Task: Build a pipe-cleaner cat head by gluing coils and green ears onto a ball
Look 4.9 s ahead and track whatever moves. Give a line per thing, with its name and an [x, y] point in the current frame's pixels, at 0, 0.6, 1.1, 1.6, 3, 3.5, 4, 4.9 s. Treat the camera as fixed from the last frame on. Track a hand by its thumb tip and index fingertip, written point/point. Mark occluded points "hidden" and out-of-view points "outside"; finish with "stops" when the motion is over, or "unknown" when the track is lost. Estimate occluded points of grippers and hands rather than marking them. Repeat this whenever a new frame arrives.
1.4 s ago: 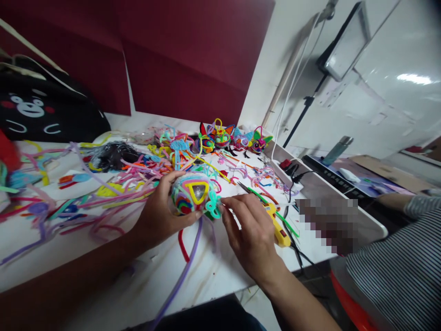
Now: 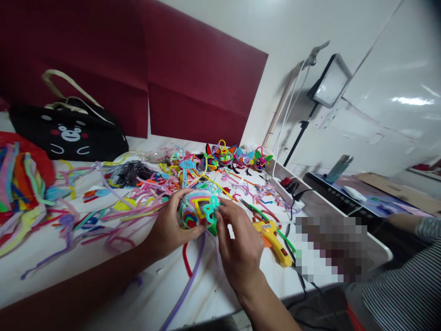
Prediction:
teal pipe-cleaner flower: [211, 210] [210, 210] [214, 209] [216, 205] [203, 207] stops
right hand: [221, 217]/[215, 210] [221, 211]/[223, 208] [219, 210]/[223, 198] [222, 206]/[224, 201] [214, 203]/[211, 200] [214, 204]/[210, 201] [213, 205]/[210, 204] [219, 201]/[213, 201]

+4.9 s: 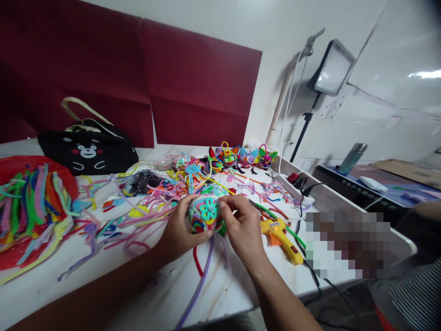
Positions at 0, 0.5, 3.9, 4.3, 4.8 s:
teal pipe-cleaner flower: [208, 210] [205, 204] [207, 219] [207, 219] [203, 216]
left hand: [208, 229]/[197, 197] [210, 225]/[197, 195] [210, 236]/[202, 195] [207, 239]/[201, 193] [208, 233]/[199, 195]
right hand: [223, 202]/[217, 202] [250, 261]/[240, 252] unknown

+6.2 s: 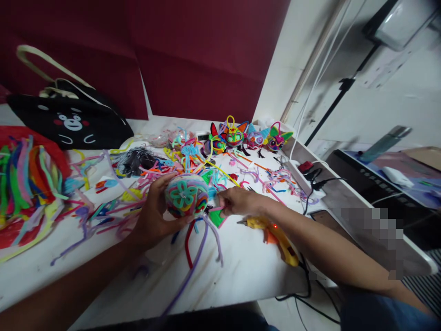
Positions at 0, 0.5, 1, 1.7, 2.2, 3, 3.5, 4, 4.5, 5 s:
multicolored pipe-cleaner ball: [186, 196] [171, 192] [160, 199] [213, 220] [213, 223] [211, 228] stops
teal pipe-cleaner flower: [183, 195] [162, 189] [143, 203] [212, 220] [215, 224] [215, 232] stops
green triangular ear with pink edge: [217, 217] [191, 218] [194, 197] [198, 167] [211, 171] [227, 201] stops
left hand: [194, 216]/[177, 177] [183, 214]/[157, 168] [175, 222]/[139, 167] [212, 242]/[206, 199] [213, 241]/[212, 204] [209, 248]/[211, 205] [207, 249]/[211, 207] [205, 247]/[210, 206] stops
right hand: [224, 217]/[223, 210] [194, 211]/[195, 216] [173, 186]/[170, 189] [200, 158]/[196, 153] [217, 164]/[215, 160] [208, 178]/[203, 176] [203, 176]/[203, 169] [210, 177]/[206, 173] [205, 176]/[204, 172] [215, 167]/[214, 164]

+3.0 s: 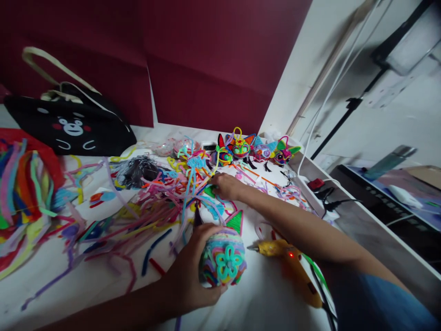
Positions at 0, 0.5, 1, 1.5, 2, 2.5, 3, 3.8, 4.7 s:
teal pipe-cleaner flower: [228, 263] [229, 264] [228, 264] [227, 263] [227, 264] [227, 259] stops
green triangular ear with pink edge: [210, 191] [210, 188] [211, 190] [211, 189] [216, 183] [237, 177] [269, 207] [263, 210] [223, 193]
left hand: [219, 281]/[224, 230] [216, 282]/[224, 232] [214, 279]/[223, 231] [212, 279]/[224, 232] [213, 277]/[223, 233] [215, 271]/[223, 231] [223, 278]/[223, 226] [267, 225]/[261, 196] [230, 201]/[222, 188]
right hand: [215, 192]/[209, 189] [209, 190]/[209, 181] [217, 191]/[213, 186] [211, 190]/[210, 185] [223, 181]/[222, 178] [239, 176]/[246, 172] [281, 212]/[280, 204] [270, 220]/[265, 212] [294, 272]/[296, 261]

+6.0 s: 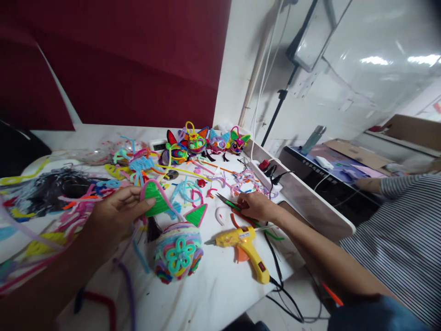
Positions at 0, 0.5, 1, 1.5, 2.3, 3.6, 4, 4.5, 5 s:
green triangular ear with pink edge: [155, 200] [156, 201] [157, 201] [152, 201] [160, 177] [196, 175] [197, 176] [199, 177] [196, 178]
red-handled scissors: [238, 209] [236, 195] [236, 179] [236, 182] [233, 206] [228, 208] [229, 208] [230, 209] [237, 199]
left hand: [160, 202]/[152, 195] [162, 205]/[154, 197] [164, 207]/[156, 198] [159, 203]/[152, 201] [164, 177]/[151, 177] [193, 185]/[189, 179] [194, 187]/[191, 180] [198, 189]/[193, 182] [194, 186]/[192, 177]
right hand: [242, 210]/[238, 207] [245, 194]/[235, 191] [235, 185]/[238, 173] [226, 190]/[227, 175] [219, 224]/[227, 206] [223, 209]/[228, 199] [222, 209]/[229, 201] [225, 208]/[225, 198] [230, 201]/[231, 200]

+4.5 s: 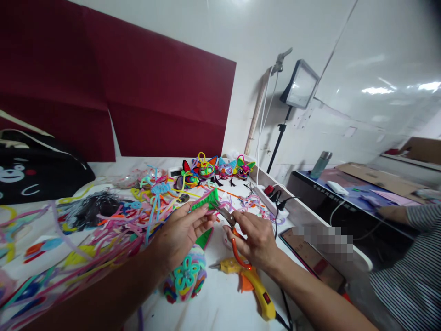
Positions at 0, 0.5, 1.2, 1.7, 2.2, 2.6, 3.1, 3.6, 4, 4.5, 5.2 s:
green triangular ear with pink edge: [204, 238] [204, 238] [204, 238] [204, 238] [204, 238] [204, 238] [204, 238] [204, 238] [204, 238] [202, 239] [208, 228]
green triangular ear with pink edge: [207, 200] [204, 201] [178, 208] [179, 208] [190, 221] [191, 222] [194, 214] [164, 222] [161, 239] [159, 247] [163, 252]
red-handled scissors: [233, 230] [239, 221] [241, 233] [238, 236] [237, 243] stops
left hand: [206, 211]/[202, 204] [203, 208]/[201, 200] [179, 214]/[176, 199] [181, 212]/[178, 207] [192, 216]/[189, 216] [190, 208]/[187, 216] [192, 218]/[186, 224] [163, 227]/[155, 236] [158, 248]/[154, 255] [155, 258]/[153, 259] [159, 261]/[155, 267]
right hand: [228, 228]/[228, 219] [233, 222]/[234, 222] [242, 236]/[240, 233] [225, 223]/[223, 219] [188, 219]/[197, 217] [187, 224]/[197, 220] [194, 215]/[201, 215] [206, 230]/[212, 230] [219, 248]/[221, 250] [209, 240]/[199, 236] [208, 230]/[214, 226]

